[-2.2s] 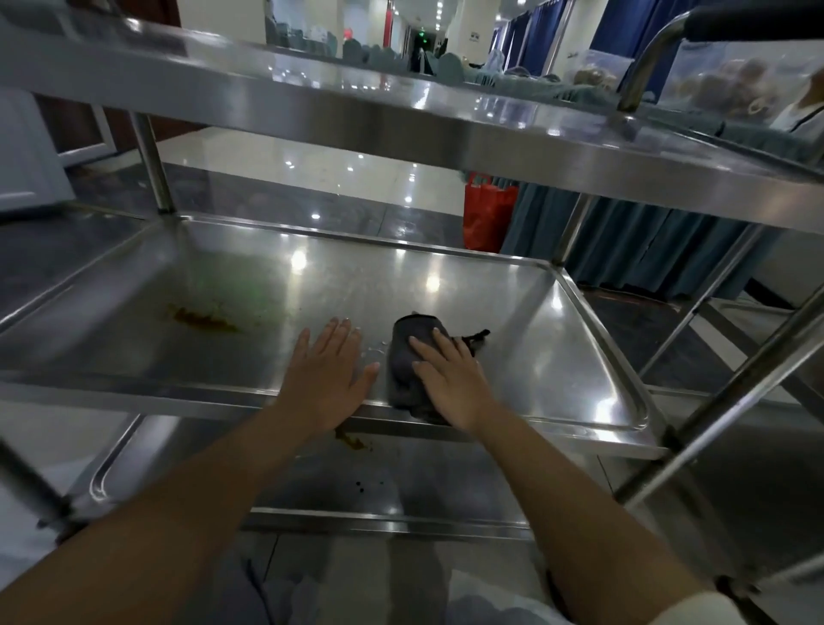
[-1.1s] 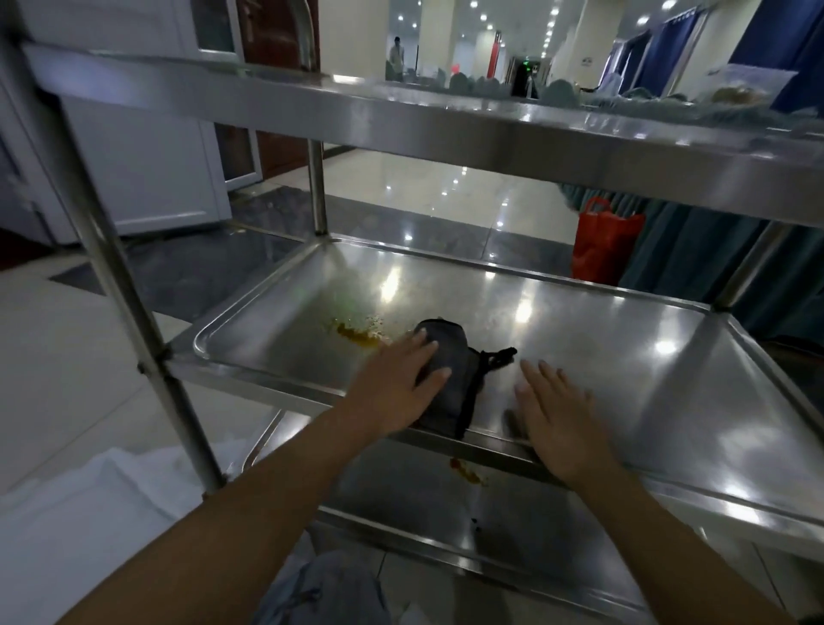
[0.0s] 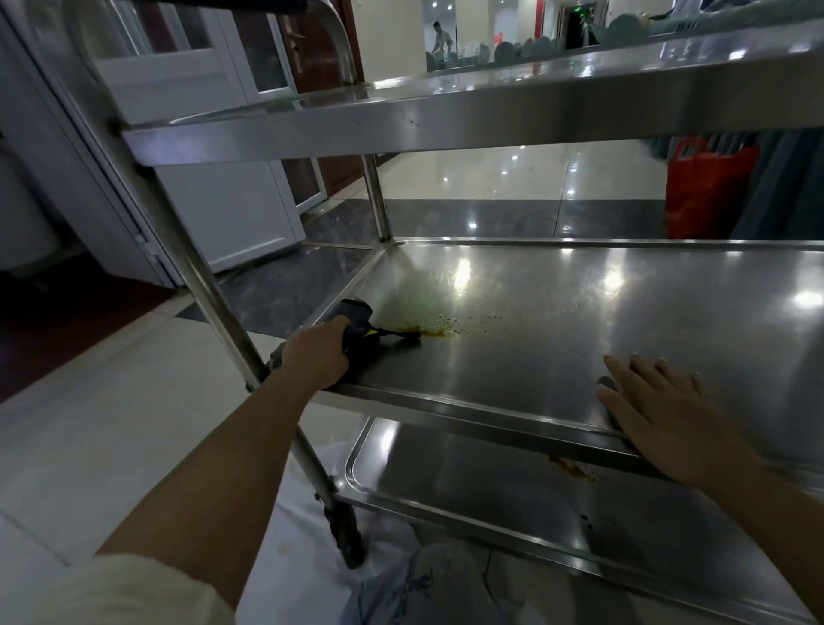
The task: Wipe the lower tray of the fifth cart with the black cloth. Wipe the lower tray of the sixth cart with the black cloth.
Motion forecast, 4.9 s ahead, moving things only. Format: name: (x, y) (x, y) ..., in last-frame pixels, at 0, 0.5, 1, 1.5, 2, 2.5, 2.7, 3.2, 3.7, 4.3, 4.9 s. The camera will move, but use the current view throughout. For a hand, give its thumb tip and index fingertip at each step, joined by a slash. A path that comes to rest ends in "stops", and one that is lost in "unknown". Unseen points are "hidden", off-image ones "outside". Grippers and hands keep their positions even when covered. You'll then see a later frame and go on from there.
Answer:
black cloth: (337, 338) (476, 354) (411, 347) (658, 390) (644, 386) (618, 383) (646, 376) outside hidden outside outside
left hand: (337, 350)/(348, 327) (501, 368)/(496, 334) (437, 362)/(432, 333) (685, 387)/(670, 358) (563, 379)/(551, 356) (548, 395)/(540, 361) (532, 370)/(521, 326) outside unknown
right hand: (609, 392)/(609, 353) (607, 391)/(608, 353) (610, 386)/(613, 347) (701, 366)/(706, 323) (598, 402)/(640, 343) (612, 437)/(603, 375) (653, 444)/(628, 372) outside unknown

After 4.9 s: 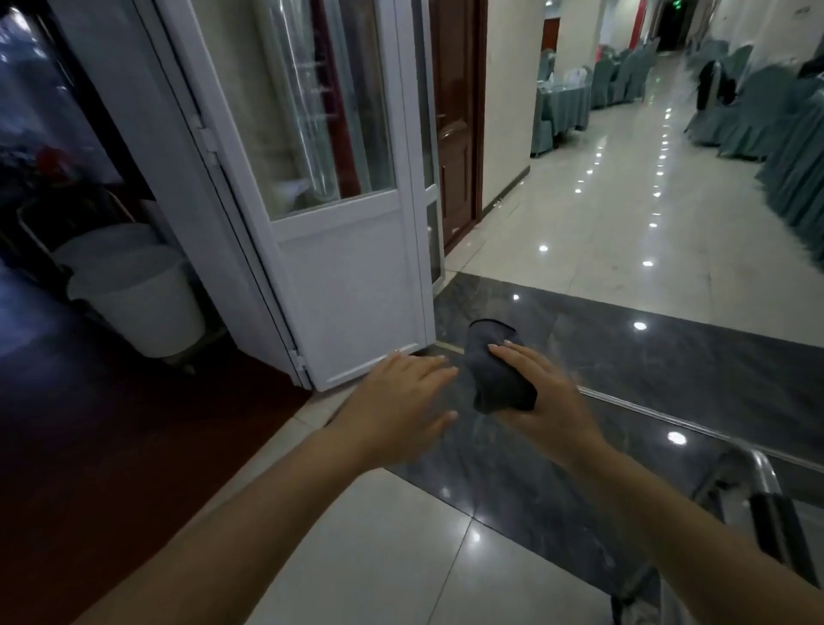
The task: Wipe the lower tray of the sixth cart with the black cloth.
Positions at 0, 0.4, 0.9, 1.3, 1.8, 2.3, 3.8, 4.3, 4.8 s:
black cloth: (496, 367) (530, 270) (657, 251) (802, 247) outside outside outside (746, 624) outside
left hand: (457, 408)/(458, 359) (472, 288)/(478, 265) (599, 243)/(617, 223) (741, 227)/(774, 209) outside outside outside outside outside
right hand: (489, 411)/(491, 346) (525, 298)/(529, 254) (644, 273)/(662, 237) (775, 264)/(811, 233) outside outside outside outside outside

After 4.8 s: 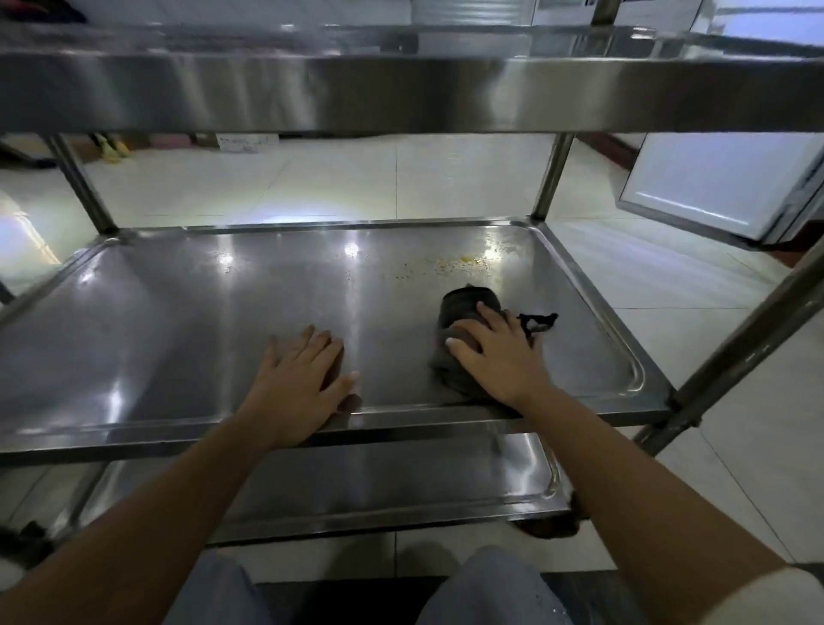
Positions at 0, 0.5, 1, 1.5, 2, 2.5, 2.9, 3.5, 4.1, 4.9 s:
black cloth: (469, 335) (432, 324) (523, 276) (346, 302) (428, 302) (408, 308) (225, 324) (320, 299) (287, 276) (296, 303)
left hand: (352, 373)/(338, 333) (349, 370)/(336, 330) (357, 371)/(336, 333) (351, 364)/(337, 343) (325, 364)/(308, 359) (193, 359)/(164, 381) (174, 365)/(143, 355) (69, 360)/(76, 366) (39, 364)/(44, 373) (63, 356)/(80, 358)
right hand: (449, 340)/(451, 327) (419, 332)/(410, 317) (519, 266)/(508, 263) (352, 303)/(331, 297) (402, 293)/(409, 287) (396, 306)/(399, 289) (209, 332)/(209, 312) (288, 292)/(311, 282) (273, 270)/(278, 265) (288, 301)/(289, 287)

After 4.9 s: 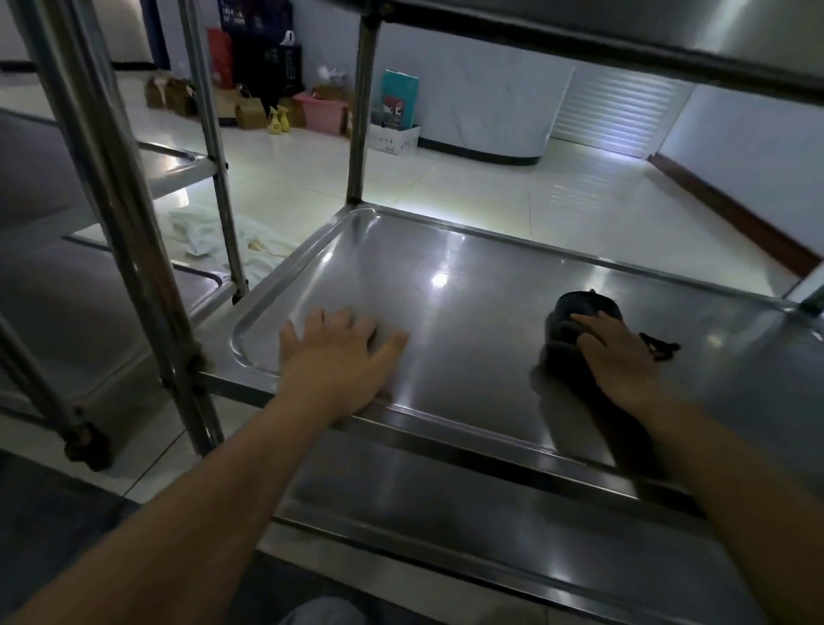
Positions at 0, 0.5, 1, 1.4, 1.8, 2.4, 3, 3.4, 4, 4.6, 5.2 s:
black cloth: (579, 335) (625, 414) outside (702, 617) (625, 591) (570, 511) (675, 565) (564, 539) (422, 483) (431, 477) (459, 494)
left hand: (401, 332)/(377, 331) (469, 382)/(457, 369) (754, 614)/(737, 558) (566, 582)/(569, 537) (528, 553)/(494, 504) (526, 560)/(486, 506) (526, 561)/(491, 509) (434, 538)/(430, 486) (373, 526)/(358, 470) (341, 516)/(300, 450) (343, 526)/(303, 452)
right hand: (578, 332)/(568, 314) (614, 457)/(602, 399) outside outside/(685, 599) (626, 621)/(611, 572) (551, 529)/(554, 493) (646, 556)/(667, 535) (565, 569)/(555, 525) (401, 508)/(410, 469) (407, 484)/(426, 452) (452, 507)/(456, 467)

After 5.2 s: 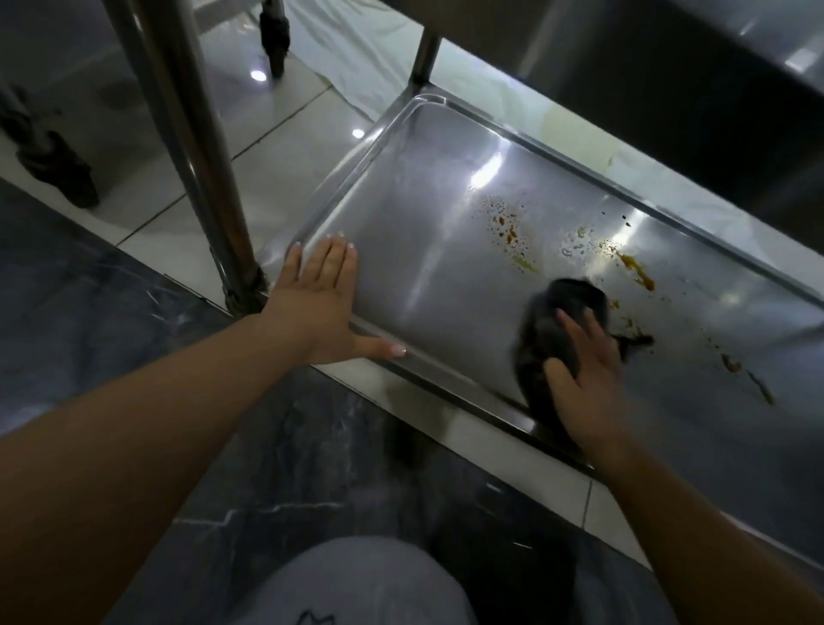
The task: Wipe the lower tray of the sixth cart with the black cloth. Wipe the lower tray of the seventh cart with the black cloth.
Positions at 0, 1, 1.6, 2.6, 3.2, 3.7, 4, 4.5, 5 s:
black cloth: (560, 345) (637, 359) (658, 367) (719, 438) hidden hidden hidden hidden hidden
left hand: (402, 344)/(353, 239) (423, 350)/(380, 267) (623, 432)/(535, 308) (651, 487)/(593, 388) unknown
right hand: (549, 359)/(561, 313) (621, 362)/(639, 328) (646, 403)/(647, 354) (702, 470)/(703, 418) unknown

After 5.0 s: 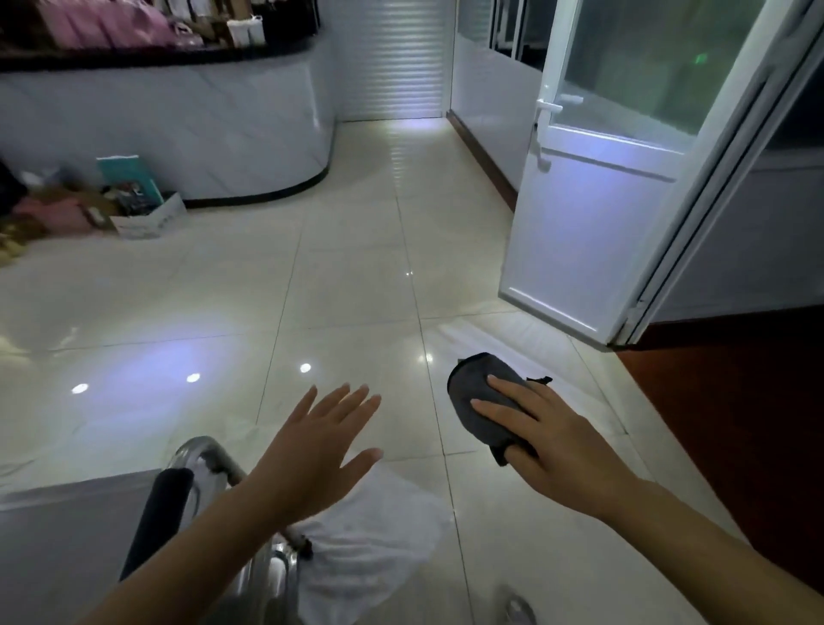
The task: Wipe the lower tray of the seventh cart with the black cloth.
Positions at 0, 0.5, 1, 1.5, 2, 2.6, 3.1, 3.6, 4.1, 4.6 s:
black cloth: (488, 401) (382, 275) (229, 242) (112, 251) outside outside (15, 484) (69, 585) (78, 605) (103, 613)
left hand: (379, 444)/(377, 384) (340, 318)/(313, 323) (191, 305)/(161, 295) (125, 327)/(86, 336) (47, 376)/outside outside (99, 448)/(92, 477) (151, 547)/(153, 577) (165, 585)/(182, 610) (163, 574)/(187, 615)
right hand: (510, 447)/(475, 405) (403, 289)/(376, 280) (254, 250)/(225, 247) (137, 252)/(107, 255) (3, 331)/outside outside (25, 468)/(20, 491) (80, 567)/(70, 590) (86, 595)/(72, 621) (117, 600)/outside

